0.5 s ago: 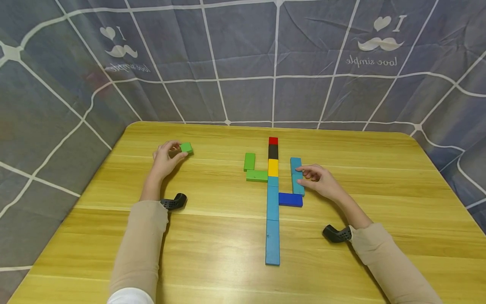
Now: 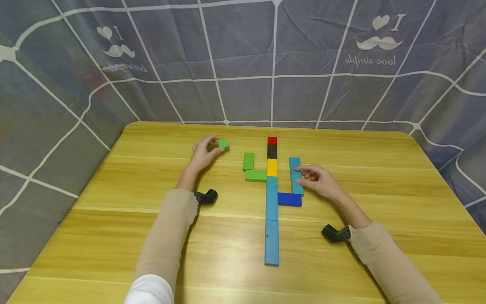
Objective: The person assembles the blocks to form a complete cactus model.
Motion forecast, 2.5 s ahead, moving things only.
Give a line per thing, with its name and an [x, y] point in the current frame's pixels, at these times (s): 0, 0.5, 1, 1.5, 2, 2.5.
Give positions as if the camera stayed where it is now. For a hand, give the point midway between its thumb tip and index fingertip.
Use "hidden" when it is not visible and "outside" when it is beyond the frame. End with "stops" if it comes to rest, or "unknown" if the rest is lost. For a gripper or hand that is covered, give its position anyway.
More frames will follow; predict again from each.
small green cube block: [223, 144] [244, 144] [248, 147] stops
left hand: [219, 143] [239, 143] [244, 145] stops

